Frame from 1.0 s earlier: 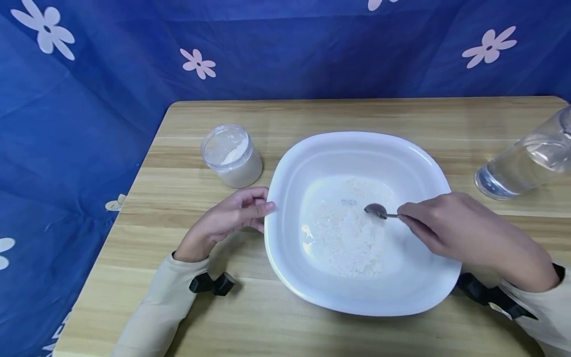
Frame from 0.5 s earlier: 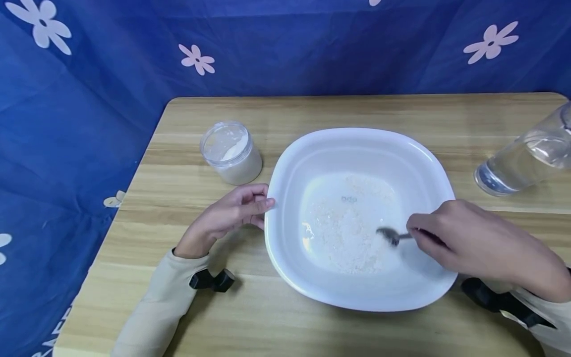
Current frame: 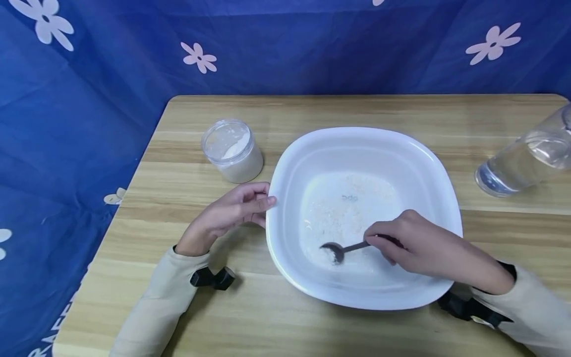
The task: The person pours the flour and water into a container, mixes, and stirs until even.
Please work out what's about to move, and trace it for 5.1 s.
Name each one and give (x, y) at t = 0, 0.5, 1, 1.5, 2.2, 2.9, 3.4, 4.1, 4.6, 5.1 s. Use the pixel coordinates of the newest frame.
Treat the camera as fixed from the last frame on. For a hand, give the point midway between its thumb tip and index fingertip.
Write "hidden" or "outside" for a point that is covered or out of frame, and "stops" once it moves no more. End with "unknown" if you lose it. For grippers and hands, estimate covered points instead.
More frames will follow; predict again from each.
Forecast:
small metal spoon: (350, 248) (374, 230) (359, 223) (368, 219) (387, 203) (384, 219) (341, 229) (384, 180) (360, 193) (374, 183)
right hand: (359, 247) (377, 233) (365, 232) (373, 231) (396, 206) (392, 212) (357, 229) (398, 187) (363, 209) (374, 200)

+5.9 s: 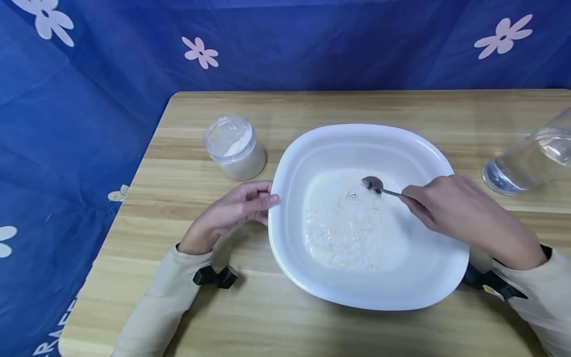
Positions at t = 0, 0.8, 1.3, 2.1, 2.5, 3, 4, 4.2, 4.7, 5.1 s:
small metal spoon: (386, 191) (351, 208) (376, 263) (390, 178) (359, 213) (371, 230) (381, 227) (359, 244) (353, 212) (358, 242)
left hand: (264, 205) (271, 195) (268, 198) (263, 202) (262, 202) (264, 199) stops
right hand: (395, 209) (365, 229) (393, 272) (400, 198) (376, 224) (391, 236) (401, 254) (385, 258) (368, 230) (368, 244)

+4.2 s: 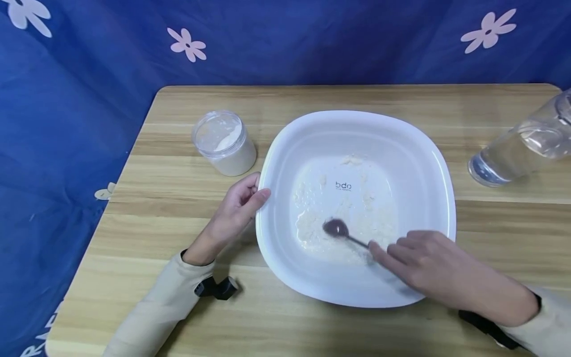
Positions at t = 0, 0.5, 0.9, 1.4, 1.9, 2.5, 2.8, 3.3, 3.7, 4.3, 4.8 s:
small metal spoon: (351, 238) (345, 207) (350, 236) (353, 192) (339, 248) (330, 204) (341, 203) (353, 228) (358, 173) (380, 188) (379, 234)
right hand: (377, 251) (359, 224) (360, 238) (356, 209) (349, 242) (347, 213) (357, 214) (370, 220) (372, 182) (405, 210) (398, 251)

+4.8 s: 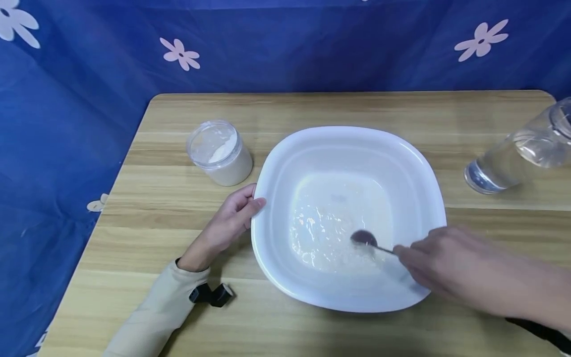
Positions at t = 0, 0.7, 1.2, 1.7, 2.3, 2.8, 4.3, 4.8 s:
small metal spoon: (378, 247) (390, 246) (378, 237) (371, 219) (342, 259) (327, 231) (380, 227) (395, 254)
right hand: (397, 264) (402, 249) (383, 241) (379, 230) (351, 270) (336, 248) (391, 240) (407, 260)

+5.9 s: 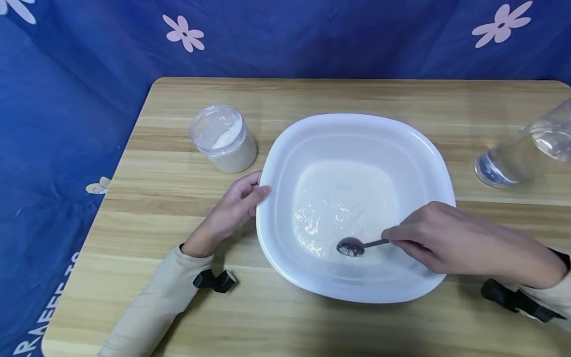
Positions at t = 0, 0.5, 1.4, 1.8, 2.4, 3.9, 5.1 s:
small metal spoon: (368, 244) (369, 204) (347, 179) (328, 177) (325, 190) (359, 201) hidden
right hand: (374, 250) (375, 211) (352, 183) (329, 178) (328, 191) (363, 199) unknown

